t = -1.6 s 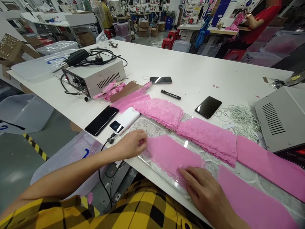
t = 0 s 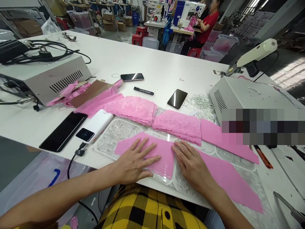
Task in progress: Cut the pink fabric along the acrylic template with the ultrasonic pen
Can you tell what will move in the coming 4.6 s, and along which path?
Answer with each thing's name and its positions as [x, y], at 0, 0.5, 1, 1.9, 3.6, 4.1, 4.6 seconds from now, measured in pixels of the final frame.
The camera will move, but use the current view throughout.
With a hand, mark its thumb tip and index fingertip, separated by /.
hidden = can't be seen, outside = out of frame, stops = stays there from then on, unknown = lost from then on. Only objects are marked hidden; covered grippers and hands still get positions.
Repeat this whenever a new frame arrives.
black ultrasonic cutting pen: [296, 216] [296, 216] outside hidden hidden hidden hidden
left hand: [152, 176]/[161, 158] [164, 175]/[174, 158] [222, 187]/[238, 187] [221, 192]/[237, 186] [219, 186]/[227, 179] [175, 168]/[192, 172] [178, 171]/[192, 179]
right hand: [178, 156]/[171, 147] [248, 198]/[245, 192] outside outside unknown

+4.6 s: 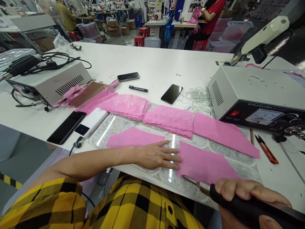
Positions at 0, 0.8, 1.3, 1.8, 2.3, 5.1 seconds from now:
black ultrasonic cutting pen: hidden [237, 203] [223, 197] [210, 192] [198, 187] [187, 172]
left hand: [165, 164]/[179, 171] [166, 166]/[178, 172] [163, 159]/[176, 163] [142, 171]/[153, 163] [143, 173]/[153, 163] [129, 156]/[137, 151]

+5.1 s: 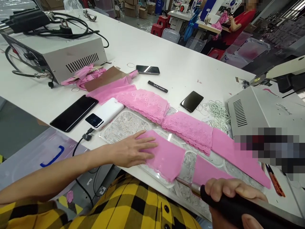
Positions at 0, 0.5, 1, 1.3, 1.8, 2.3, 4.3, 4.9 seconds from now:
black ultrasonic cutting pen: [241, 209] [247, 215] [253, 221] [263, 226] [266, 228] outside [258, 224] [200, 185]
left hand: [146, 161]/[153, 156] [144, 154]/[152, 151] [164, 185]/[173, 179] [165, 186]/[174, 182] [164, 187]/[174, 181] [164, 189]/[174, 182] [164, 192]/[173, 182] [133, 147]/[148, 148]

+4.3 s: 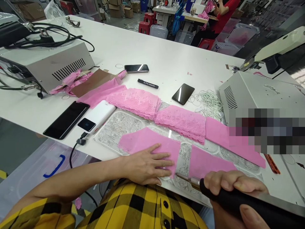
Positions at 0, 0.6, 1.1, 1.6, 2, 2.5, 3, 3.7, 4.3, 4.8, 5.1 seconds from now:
black ultrasonic cutting pen: [243, 201] [187, 172] [150, 153] [120, 149] [124, 147] [121, 146] [128, 142] [131, 134] [150, 128] [180, 127] [190, 126]
left hand: [162, 185]/[170, 175] [127, 146]/[142, 145] [113, 145]/[128, 144] [115, 145]/[129, 146] [115, 145]/[128, 147] [116, 145]/[127, 147] [113, 145]/[125, 146] [112, 145]/[123, 146] [110, 143]/[123, 143] [118, 145]/[126, 139] [118, 144]/[126, 139]

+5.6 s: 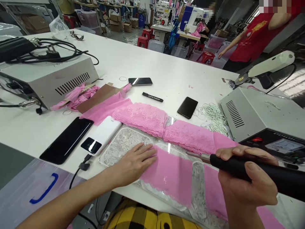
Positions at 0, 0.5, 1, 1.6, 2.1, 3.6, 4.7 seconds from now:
black ultrasonic cutting pen: [253, 172] [290, 190] [297, 195] [284, 189] [233, 169] [191, 154] [176, 156]
left hand: [146, 162]/[158, 158] [154, 169]/[169, 166] [181, 196]/[187, 178] [182, 198]/[187, 179] [163, 188]/[165, 168] [133, 182]/[138, 169] [126, 186]/[131, 172]
right hand: [245, 166]/[246, 156] [259, 175]/[259, 165] [261, 177]/[261, 167] [252, 173]/[253, 169] [228, 161]/[230, 154] [178, 146]/[180, 142] [167, 152]/[170, 147]

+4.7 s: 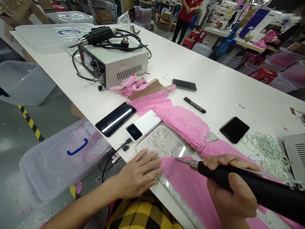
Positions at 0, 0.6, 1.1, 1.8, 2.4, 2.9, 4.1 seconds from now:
black ultrasonic cutting pen: [243, 183] [230, 179] [216, 181] [241, 190] outside outside outside
left hand: [155, 180]/[163, 170] [156, 187]/[163, 175] [155, 190]/[162, 179] [154, 190]/[162, 179] [211, 222]/[219, 221] outside outside
right hand: [230, 172]/[232, 168] [219, 170]/[222, 166] [211, 176]/[214, 169] [227, 179]/[228, 172] outside outside outside

